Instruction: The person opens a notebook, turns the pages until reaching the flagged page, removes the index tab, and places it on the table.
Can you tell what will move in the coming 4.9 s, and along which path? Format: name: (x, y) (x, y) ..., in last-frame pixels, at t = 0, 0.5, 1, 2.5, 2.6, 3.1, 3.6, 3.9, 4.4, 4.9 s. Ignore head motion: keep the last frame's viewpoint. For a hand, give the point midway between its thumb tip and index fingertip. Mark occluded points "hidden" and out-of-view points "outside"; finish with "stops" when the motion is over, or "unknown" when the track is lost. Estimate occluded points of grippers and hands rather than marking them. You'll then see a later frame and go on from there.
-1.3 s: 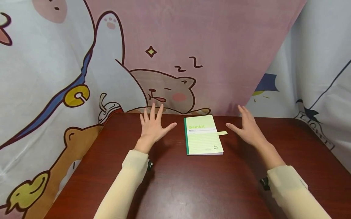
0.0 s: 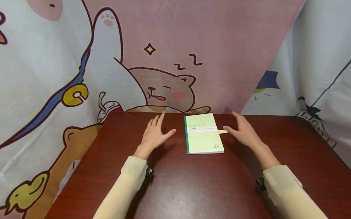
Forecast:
left hand: (173, 121) (173, 124) (172, 127) (184, 138) (185, 138) (188, 141) stops
right hand: (233, 119) (231, 121) (229, 123) (223, 127) (223, 127) (221, 129) stops

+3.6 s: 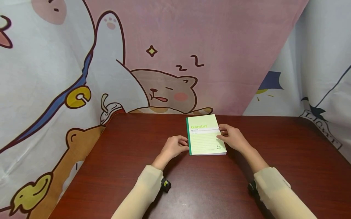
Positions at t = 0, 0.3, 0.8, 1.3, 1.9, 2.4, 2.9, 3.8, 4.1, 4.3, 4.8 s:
right hand: (222, 131) (222, 131) (222, 131) (222, 131) (224, 130) (224, 128) (224, 126) (222, 124) (221, 122) (221, 121) (218, 119)

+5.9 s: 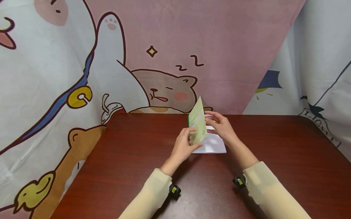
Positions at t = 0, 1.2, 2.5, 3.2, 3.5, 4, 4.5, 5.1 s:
green notebook: (202, 131) (203, 134) (196, 132) (193, 132) (193, 132) stops
left hand: (204, 138) (194, 129) (174, 127) (167, 130) (166, 131) (164, 132) (162, 134) (162, 140)
right hand: (209, 116) (209, 119) (220, 121) (225, 122) (225, 123) (224, 124) (224, 126) (223, 128)

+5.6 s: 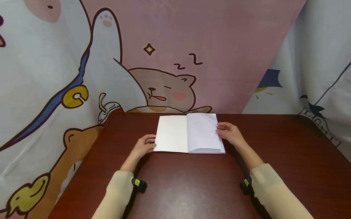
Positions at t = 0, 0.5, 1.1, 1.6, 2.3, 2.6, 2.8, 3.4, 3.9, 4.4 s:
right hand: (220, 128) (219, 126) (219, 123) (218, 122) (213, 120) (211, 119) (208, 119) (204, 120) (201, 123) (198, 125)

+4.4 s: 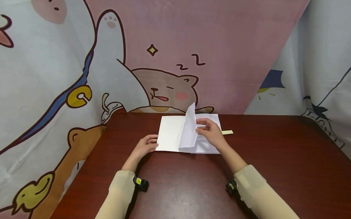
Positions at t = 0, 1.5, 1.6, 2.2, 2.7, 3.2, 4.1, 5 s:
right hand: (200, 125) (206, 120) (209, 119) (220, 118) (224, 120) (224, 123) stops

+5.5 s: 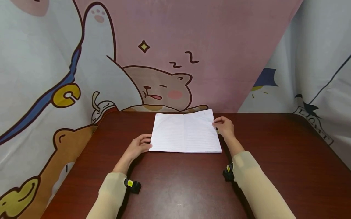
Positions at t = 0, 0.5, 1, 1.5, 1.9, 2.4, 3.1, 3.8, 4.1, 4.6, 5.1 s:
right hand: (218, 123) (217, 123) (218, 123) (219, 122) (217, 122) (216, 121) (211, 121) (203, 123) (204, 124) (203, 125) (203, 127)

